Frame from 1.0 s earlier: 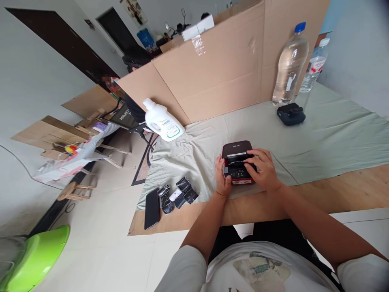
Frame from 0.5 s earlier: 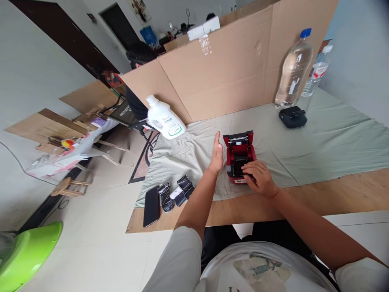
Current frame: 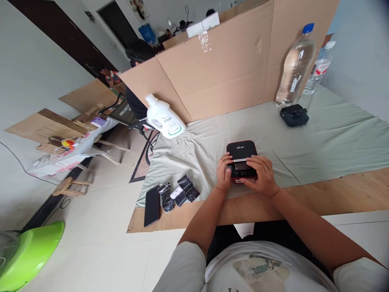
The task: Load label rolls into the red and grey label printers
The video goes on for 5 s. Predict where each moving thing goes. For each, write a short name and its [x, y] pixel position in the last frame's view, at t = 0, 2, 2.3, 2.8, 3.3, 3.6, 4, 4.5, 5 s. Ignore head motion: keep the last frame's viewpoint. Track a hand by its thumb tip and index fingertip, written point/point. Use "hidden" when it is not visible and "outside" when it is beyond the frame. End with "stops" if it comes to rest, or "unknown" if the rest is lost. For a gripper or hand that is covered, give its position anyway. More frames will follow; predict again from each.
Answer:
red and black label printer: [242, 161] [183, 137] stops
dark grey label printer: [294, 115] [294, 115] [294, 115] [294, 115] [285, 117] [238, 154] [229, 163] [234, 163] [234, 162]
left hand: [228, 169]/[234, 163] [170, 137]/[173, 137] [177, 140]/[179, 139] [231, 161]/[233, 161] [232, 163]/[235, 162] [232, 158]/[227, 151] [227, 161]/[217, 152] [224, 161]/[224, 152] [227, 162]/[224, 152]
right hand: [241, 177]/[246, 165] [247, 166]/[245, 164] [246, 166]/[244, 165] [268, 142]/[268, 140] [279, 125]/[291, 114] [240, 165]/[244, 151] [240, 166]/[241, 154] [235, 163]/[239, 146] [234, 163]/[238, 146]

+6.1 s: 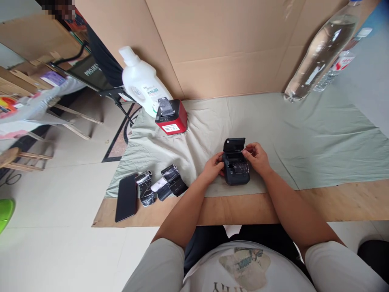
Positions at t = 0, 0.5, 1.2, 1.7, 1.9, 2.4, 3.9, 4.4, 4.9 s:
label roll with streaked black strip: [238, 166] [238, 166] [238, 162] [213, 179] [161, 184] [166, 198] stops
label roll with streaked black strip: [145, 186] [145, 186] [145, 186] [145, 186] [145, 186] [150, 191] [236, 163] [234, 162] [232, 165]
left hand: [225, 165]/[225, 152] [219, 162]/[221, 153] [230, 163]/[232, 160] [207, 174]/[206, 163] [160, 176]/[160, 168] [159, 190]/[159, 182] [234, 165]/[237, 157] [232, 164]/[235, 157] [222, 143]/[217, 136]
right hand: [242, 151]/[246, 148] [242, 151]/[237, 150] stops

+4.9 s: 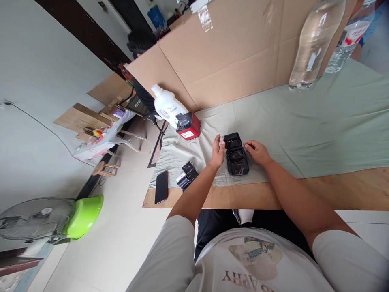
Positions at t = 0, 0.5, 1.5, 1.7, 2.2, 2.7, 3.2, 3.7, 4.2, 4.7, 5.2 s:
red and black label printer: [188, 126] [188, 126] [188, 126] [188, 126] [188, 126] [188, 126] [188, 126] [188, 126] [189, 125] [217, 139] [244, 158]
dark grey label printer: [236, 157] [237, 161] [226, 158] [225, 157] [279, 108] [306, 98] stops
left hand: [223, 141]/[221, 135] [227, 155]/[225, 149] [217, 155]/[218, 152] [218, 154]/[217, 152] [231, 155]/[230, 156] [235, 158]/[234, 159] [246, 173]/[247, 165] [204, 146]/[198, 140] [197, 125]/[178, 121] [220, 148]/[198, 130] [250, 177]/[228, 159]
right hand: [245, 145]/[242, 147] [241, 149]/[244, 149] [235, 152]/[234, 149] [232, 158]/[231, 153] [286, 105]/[283, 110] [305, 95]/[305, 97] [272, 162]/[274, 149] [277, 170]/[279, 157] [276, 169]/[278, 156] [264, 154]/[268, 148] [252, 134]/[248, 144]

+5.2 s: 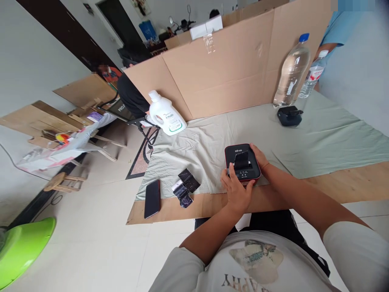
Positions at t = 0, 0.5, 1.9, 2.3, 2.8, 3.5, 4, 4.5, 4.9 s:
label roll with black strip: hidden hidden [242, 169] [242, 169] [242, 166] [235, 162] [166, 185] [167, 189] [167, 192]
left hand: [251, 179]/[230, 164] [224, 169]/[220, 162] [230, 160]/[227, 147] [229, 151]/[222, 143] [239, 163]/[244, 160] [235, 170]/[235, 160] [170, 185]/[169, 177] unknown
right hand: [250, 142]/[246, 150] [250, 162]/[243, 169] [260, 170]/[257, 154] [262, 167]/[253, 157] stops

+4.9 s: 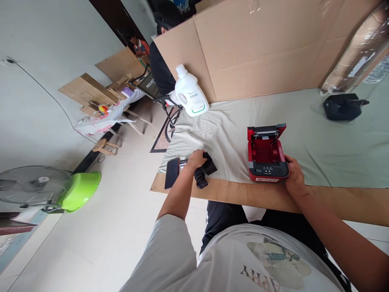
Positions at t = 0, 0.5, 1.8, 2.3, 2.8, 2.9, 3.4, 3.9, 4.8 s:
label roll with black strip: [207, 161] [237, 162] [237, 173] [237, 174] [237, 174] [237, 173] [237, 174] [246, 179] [273, 154]
left hand: [207, 159]/[206, 154] [237, 169]/[237, 162] [241, 178]/[242, 170] [243, 176]/[241, 168] [243, 175]/[241, 167] [243, 175]/[241, 167] [243, 177]/[240, 168] [250, 182]/[249, 170] [263, 157]/[264, 149]
right hand: [291, 163]/[281, 154] [291, 163]/[281, 155] [292, 163]/[281, 155] [293, 163]/[280, 156] [293, 163]/[280, 156] [293, 163]/[280, 156] [293, 163]/[280, 156] [296, 167]/[291, 155] [275, 179]/[270, 166]

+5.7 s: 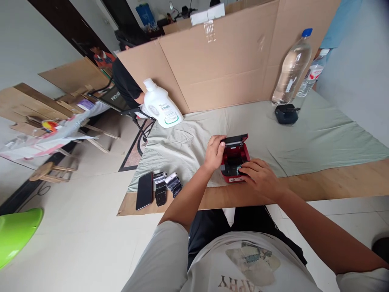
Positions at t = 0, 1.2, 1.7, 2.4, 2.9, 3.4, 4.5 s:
red and black label printer: [235, 160] [232, 159] [186, 120] [181, 123] stops
dark grey label printer: [286, 114] [286, 114] [286, 114] [281, 110] [285, 114] [263, 118] [228, 155]
left hand: [224, 143]/[228, 137] [217, 161]/[221, 154] [177, 119]/[180, 118] [202, 137]/[200, 135] [227, 155]/[225, 151] [227, 153]/[225, 151] [219, 154]/[220, 144]
right hand: [243, 174]/[238, 171] [251, 160]/[243, 153] [236, 165]/[235, 159] [274, 111]/[286, 106] [273, 120]/[288, 114] [258, 126]/[266, 114] [226, 156]/[234, 141]

